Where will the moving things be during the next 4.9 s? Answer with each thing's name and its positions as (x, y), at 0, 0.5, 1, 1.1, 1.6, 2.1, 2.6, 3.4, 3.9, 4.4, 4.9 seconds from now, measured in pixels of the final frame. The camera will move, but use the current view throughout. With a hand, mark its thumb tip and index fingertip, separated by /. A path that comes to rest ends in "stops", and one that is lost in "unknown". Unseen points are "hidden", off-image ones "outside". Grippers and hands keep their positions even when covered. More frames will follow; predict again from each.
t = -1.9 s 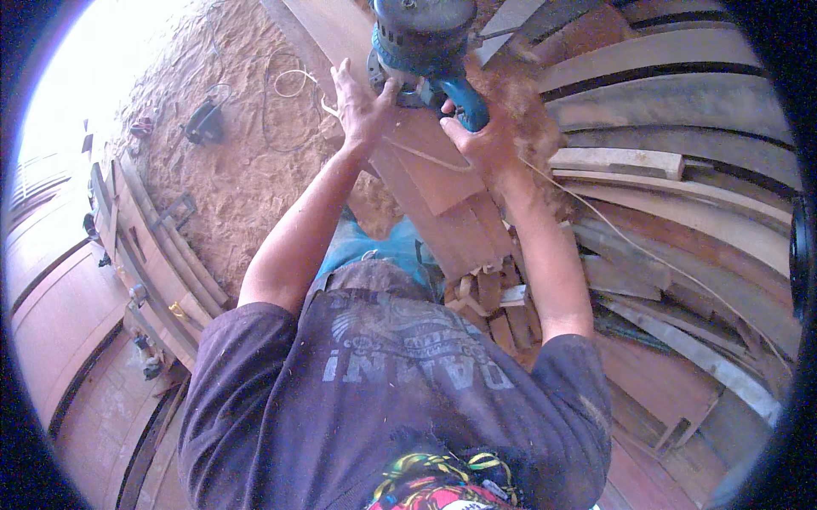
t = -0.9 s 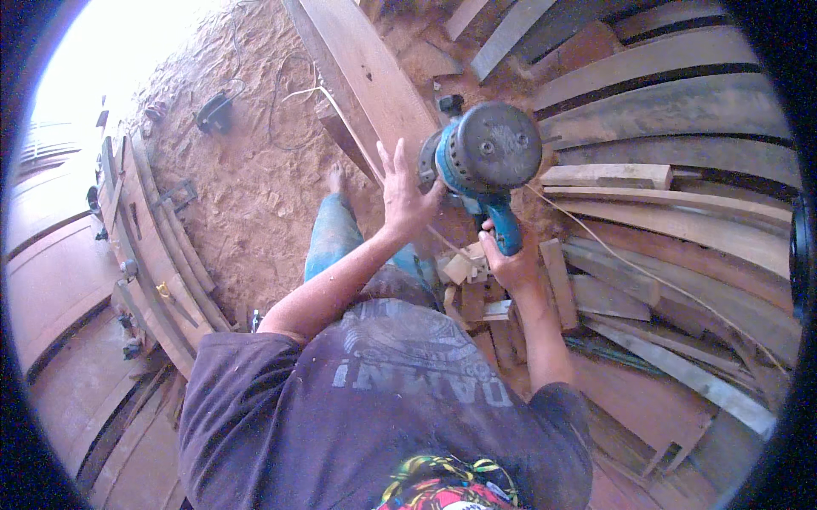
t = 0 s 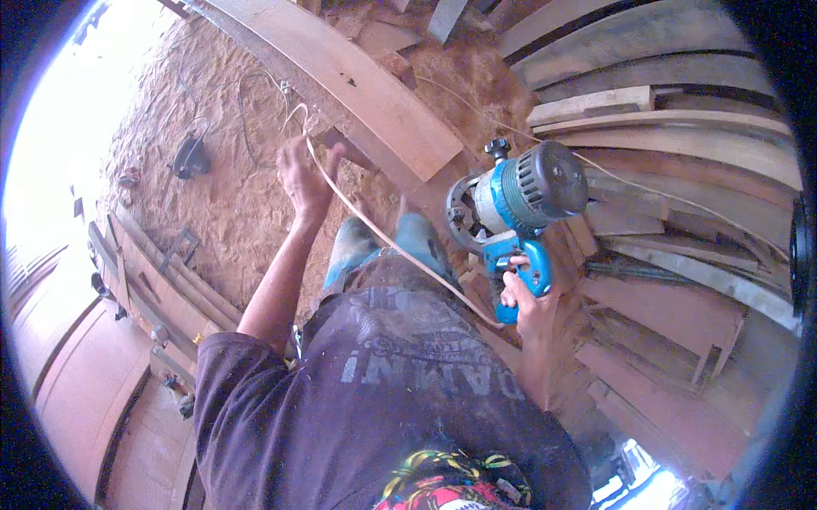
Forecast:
blue and grey electric router: (517, 198) (509, 191) (491, 195) (492, 196) (497, 208) (502, 205) (510, 160) (484, 143) (488, 144) (489, 147) (484, 142)
long light wooden plank: (325, 61) (325, 61) (276, 25) (284, 26) (276, 36) (305, 46) (346, 85) (349, 76) stops
white power cord: (383, 237) (363, 209) (404, 167) (408, 169) (403, 198) (405, 194) (416, 203) (405, 181) stops
left hand: (337, 155)/(311, 148) (320, 124)/(345, 134) (399, 91)/(328, 83) (400, 91)/(330, 82) (390, 108)/(320, 96) (374, 92)/(317, 76) (352, 89)/(309, 87) (359, 91)/(317, 88) stops
right hand: (508, 275)/(513, 259) (513, 270)/(516, 257) (506, 270)/(511, 253) (504, 271)/(509, 251) (519, 269)/(521, 253) (519, 273)/(518, 261) (523, 236)/(524, 223) (496, 205)/(504, 200) (501, 209)/(507, 200) (501, 210)/(507, 198) (495, 204)/(501, 191)

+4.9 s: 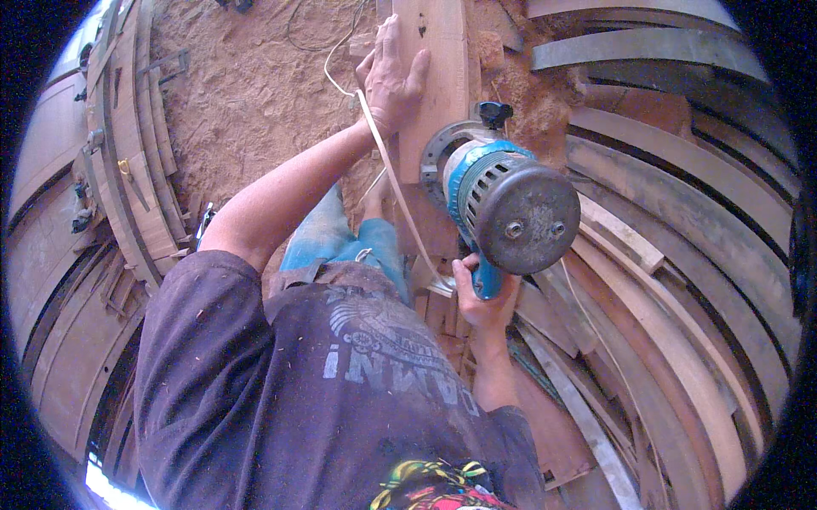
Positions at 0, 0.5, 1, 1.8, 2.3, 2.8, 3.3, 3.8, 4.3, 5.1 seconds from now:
blue and grey electric router: (499, 201) (502, 192) (503, 172) (509, 115) (510, 75) (473, 27) outside outside outside outside
white power cord: (391, 172) (390, 169) (390, 165) (394, 151) (390, 143) (398, 132) (413, 124) (402, 119) (378, 54) outside
left hand: (428, 57)/(391, 19) (428, 59)/(393, 21) (420, 60)/(392, 26) (412, 60)/(395, 30) (410, 63)/(397, 33) (406, 60)/(387, 32) unknown
right hand: (458, 262)/(473, 257) (460, 253)/(475, 247) (459, 238)/(482, 221) (467, 190)/(471, 193) (466, 156)/(473, 155) (458, 108)/(468, 101) (462, 74)/(476, 56) (462, 53)/(470, 46) (478, 30)/(485, 26) outside

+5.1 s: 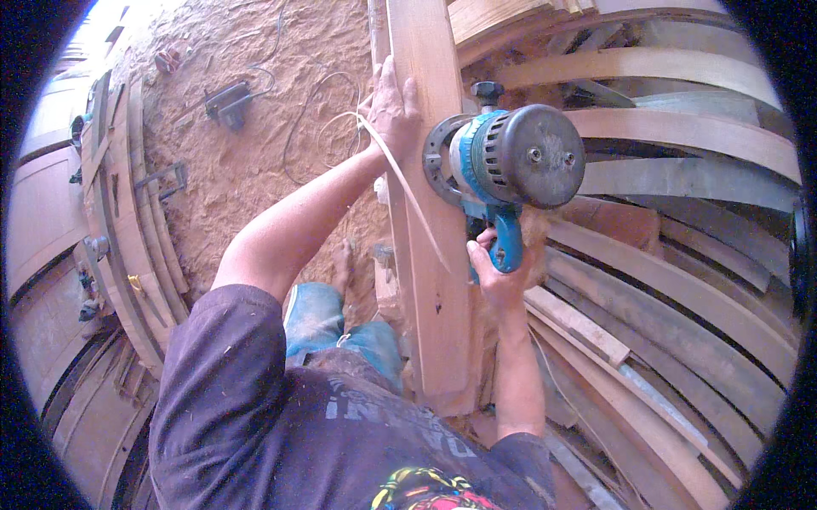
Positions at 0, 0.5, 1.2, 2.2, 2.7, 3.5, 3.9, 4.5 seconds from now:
blue and grey electric router: (507, 159) (498, 125) (490, 80) (484, 43) (481, 19) (498, 19) outside outside
white power cord: (402, 181) (390, 166) (385, 156) (364, 150) (382, 77) (397, 91) (397, 61) (391, 6)
left hand: (413, 83)/(387, 57) (410, 86)/(386, 62) (408, 93)/(386, 68) (422, 127)/(389, 86) (367, 64)/(373, 70) outside outside outside
right hand: (471, 243)/(479, 240) (467, 207)/(475, 202) (466, 160)/(472, 157) (461, 109)/(466, 106) (456, 72)/(464, 70) (477, 69)/(483, 67) (469, 38)/(477, 32) outside

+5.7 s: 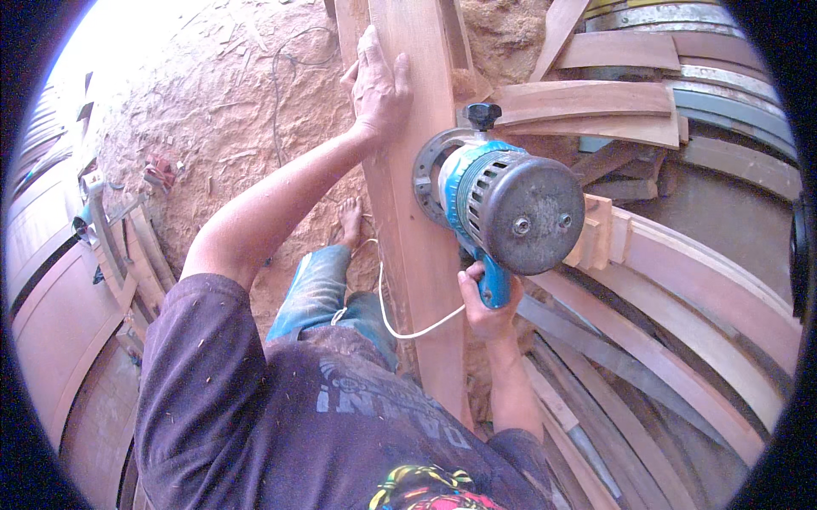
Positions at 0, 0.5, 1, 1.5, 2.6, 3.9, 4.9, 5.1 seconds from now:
blue and grey electric router: (500, 204) (500, 149) (493, 98) (480, 53) outside outside outside outside
white power cord: (396, 335) (387, 294) (374, 241) (361, 188) (344, 80) outside outside outside
left hand: (408, 58)/(371, 28) (408, 66)/(374, 38) (409, 67)/(372, 41) (416, 83)/(371, 51) outside outside stops
right hand: (464, 271)/(472, 273) (464, 225)/(471, 224) (460, 175)/(468, 174) (454, 125)/(460, 123) (439, 40)/(442, 38) outside outside outside

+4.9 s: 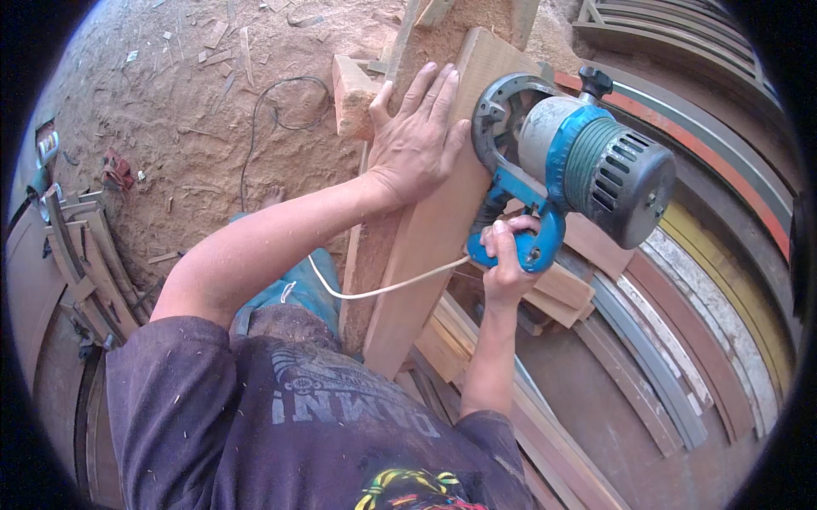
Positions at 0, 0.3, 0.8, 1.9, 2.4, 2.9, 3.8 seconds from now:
blue and grey electric router: (581, 163) (584, 156) (589, 139) (500, 334) (394, 407) (358, 373) (248, 355)
white power cord: (364, 295) (365, 289) (367, 277) (363, 342) (322, 349) (347, 308) (337, 326)
left hand: (462, 125)/(451, 74) (462, 124)/(451, 73) (459, 123)/(452, 71) (446, 99)/(432, 49) (466, 41)/(452, 7) (513, 104)/(527, 82) (385, 360)/(406, 365)
right hand: (499, 224)/(514, 223) (503, 215)/(518, 215) (512, 197)/(525, 195) (462, 358)/(469, 351) (369, 421)/(372, 416) (344, 369)/(342, 369) (246, 351)/(242, 350)

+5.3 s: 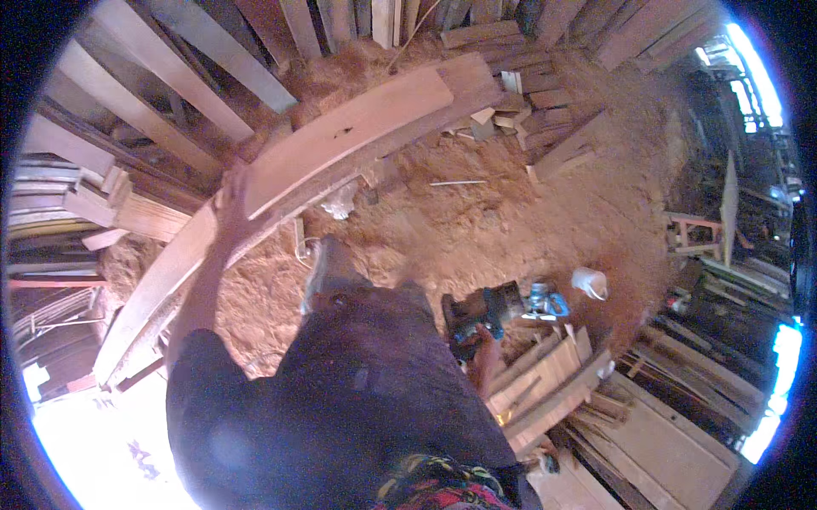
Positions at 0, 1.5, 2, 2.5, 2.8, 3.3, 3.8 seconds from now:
blue and grey electric router: (485, 314) (509, 34) (482, 42) (477, 43) (477, 40) (469, 47) (486, 36)
long light wooden plank: (249, 194) (271, 192) (264, 191) stops
white power cord: (310, 245) (392, 157) (443, 137) (501, 122) (510, 142) (489, 158) (443, 128)
left hand: (271, 209)/(246, 168) (327, 167)/(278, 162) (470, 273)/(473, 285) (497, 179)/(478, 190) (533, 141)/(517, 128) (502, 164)/(489, 163) (331, 248)/(317, 257)
right hand: (480, 324)/(481, 330) (566, 67)/(552, 57) (545, 59)/(532, 53) (534, 65)/(524, 60) (532, 66)/(521, 63) (525, 70)/(516, 66) (541, 58)/(533, 53)

